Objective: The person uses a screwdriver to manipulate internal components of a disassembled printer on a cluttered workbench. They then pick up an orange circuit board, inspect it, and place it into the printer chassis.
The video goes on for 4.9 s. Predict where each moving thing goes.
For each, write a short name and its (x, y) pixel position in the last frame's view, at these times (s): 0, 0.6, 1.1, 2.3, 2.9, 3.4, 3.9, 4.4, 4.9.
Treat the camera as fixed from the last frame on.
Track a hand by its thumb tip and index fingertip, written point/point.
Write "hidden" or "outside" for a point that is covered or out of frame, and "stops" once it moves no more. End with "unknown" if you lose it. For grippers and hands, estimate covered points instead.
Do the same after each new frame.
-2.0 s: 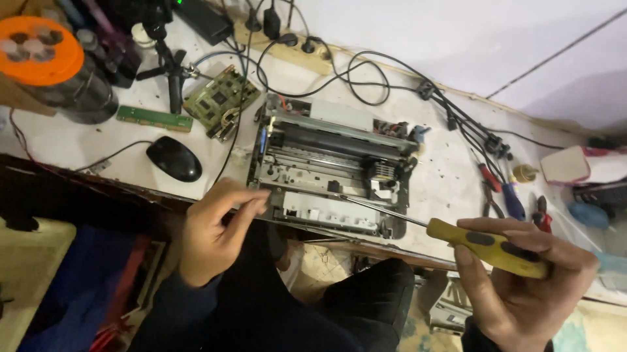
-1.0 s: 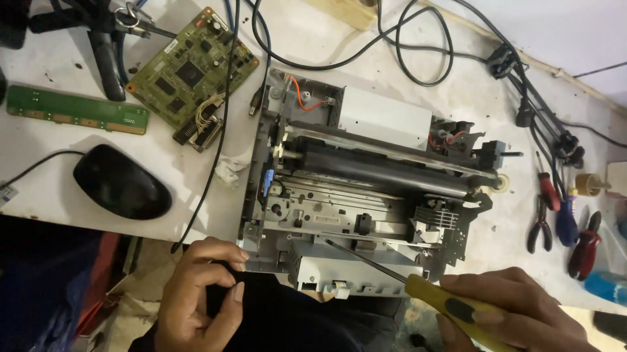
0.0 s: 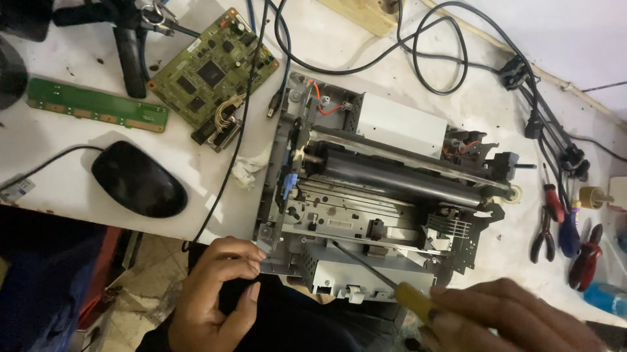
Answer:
yellow-handled screwdriver: (413, 299) outside outside outside outside outside outside (527, 340) (508, 327)
left hand: (254, 282)/(258, 275) (248, 299)/(245, 286) (259, 301)/(254, 265) (268, 289)/(263, 258) (265, 288)/(261, 258) (262, 288)/(259, 259) (269, 291)/(264, 263) (348, 339)/(335, 306) (366, 334)/(374, 303)
right hand: (413, 348)/(421, 304) outside/(448, 282) (397, 341)/(449, 314) outside outside outside outside (516, 348)/(513, 336) (494, 328)/(501, 321)

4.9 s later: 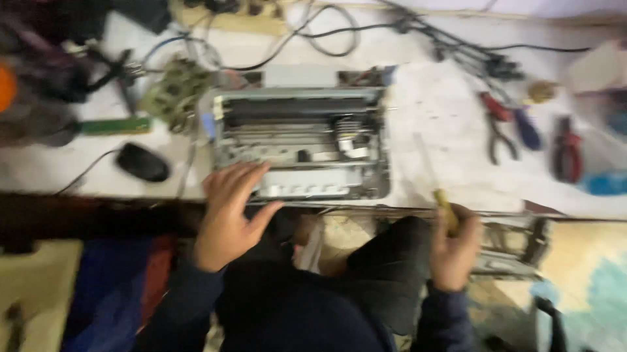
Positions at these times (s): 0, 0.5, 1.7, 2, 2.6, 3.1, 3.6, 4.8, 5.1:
yellow-handled screwdriver: (442, 201) (424, 176) (427, 169) stops
narrow orange and green circuit board: (115, 126) (115, 126) (115, 126) (121, 127) (102, 118) (247, 224) (341, 251) (424, 183) (430, 185)
open grey printer chassis: (299, 139) (299, 139) (299, 139) (299, 139) (299, 139) (299, 139) (299, 139) (330, 134) (331, 134)
left hand: (279, 203)/(268, 170) (274, 202)/(267, 201) (201, 165)/(201, 152) (116, 136)/(116, 111) (90, 130)/(85, 124) (229, 243)/(227, 236) (285, 263)/(275, 222) (272, 203)/(257, 188) (273, 205)/(256, 177)
right hand: (441, 212)/(453, 208) (419, 188)/(437, 182) (446, 231)/(463, 227) (441, 237)/(455, 233) (424, 242)/(435, 233) (364, 267)/(359, 248) (371, 253)/(367, 247) (456, 194)/(438, 198) (460, 195)/(445, 198)

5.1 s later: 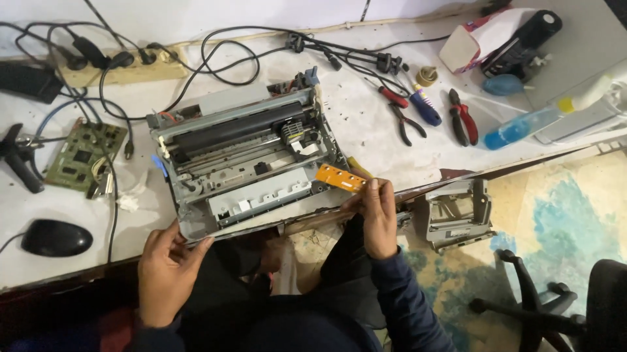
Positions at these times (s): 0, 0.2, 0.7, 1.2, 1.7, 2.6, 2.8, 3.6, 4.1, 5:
narrow orange and green circuit board: (348, 181) (340, 187) (255, 228) (236, 229) (238, 242) (242, 236) (236, 221) (239, 195) (178, 159) (234, 164)
left hand: (207, 242)/(183, 220) (186, 241)/(164, 219) (235, 232)/(235, 210) (219, 242)/(211, 208) (214, 244)/(217, 237) (217, 239)/(211, 244) (210, 244)/(194, 204) (226, 221)/(235, 209) (171, 189)/(172, 174) (212, 185)/(213, 176)
right hand: (373, 183)/(363, 190) (372, 184)/(363, 190) (313, 215)/(308, 210) (292, 229)/(305, 191) (291, 226)/(299, 211) (293, 222)/(301, 202) (295, 222)/(300, 215) (277, 219)/(281, 210) (252, 214)/(255, 207) (239, 203)/(244, 204)

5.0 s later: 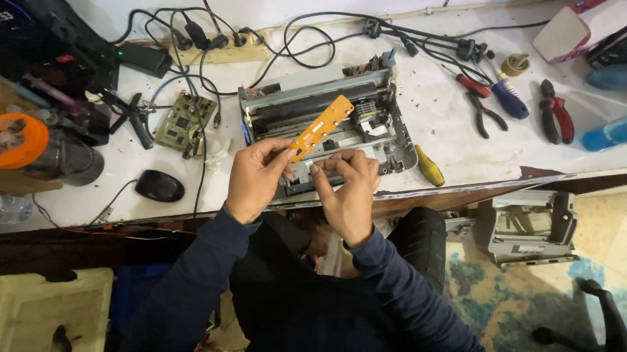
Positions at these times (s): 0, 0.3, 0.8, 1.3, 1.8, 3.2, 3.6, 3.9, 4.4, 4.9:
narrow orange and green circuit board: (319, 129) (327, 136) (328, 135) (328, 140) (321, 130) (327, 136) (330, 137) stops
left hand: (293, 150)/(294, 143) (297, 157)/(299, 147) (298, 158)/(300, 148) (298, 161)/(301, 150) (296, 156)/(297, 145) (296, 160)/(300, 148) (298, 161)/(302, 149) (300, 161)/(304, 150) stops

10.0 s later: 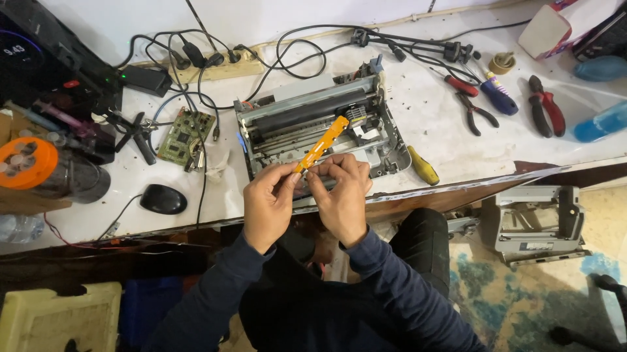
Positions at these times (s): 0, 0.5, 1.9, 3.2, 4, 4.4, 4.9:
yellow-handled screwdriver: (414, 155) (414, 155) (414, 155) (414, 155) (418, 144) (424, 144) (453, 94)
narrow orange and green circuit board: (321, 146) (321, 146) (328, 163) (332, 167) stops
left hand: (296, 172)/(298, 163) (297, 173)/(300, 164) (294, 167)/(299, 163) (299, 167)/(300, 166) (267, 197)/(262, 185) (213, 249)/(208, 240) (217, 251)/(197, 237)
right hand: (310, 176)/(312, 177) (310, 177)/(311, 177) (354, 147)/(360, 141) (358, 147)/(363, 152) (417, 159)/(421, 147) (424, 158)/(427, 144) (438, 103)/(447, 108)

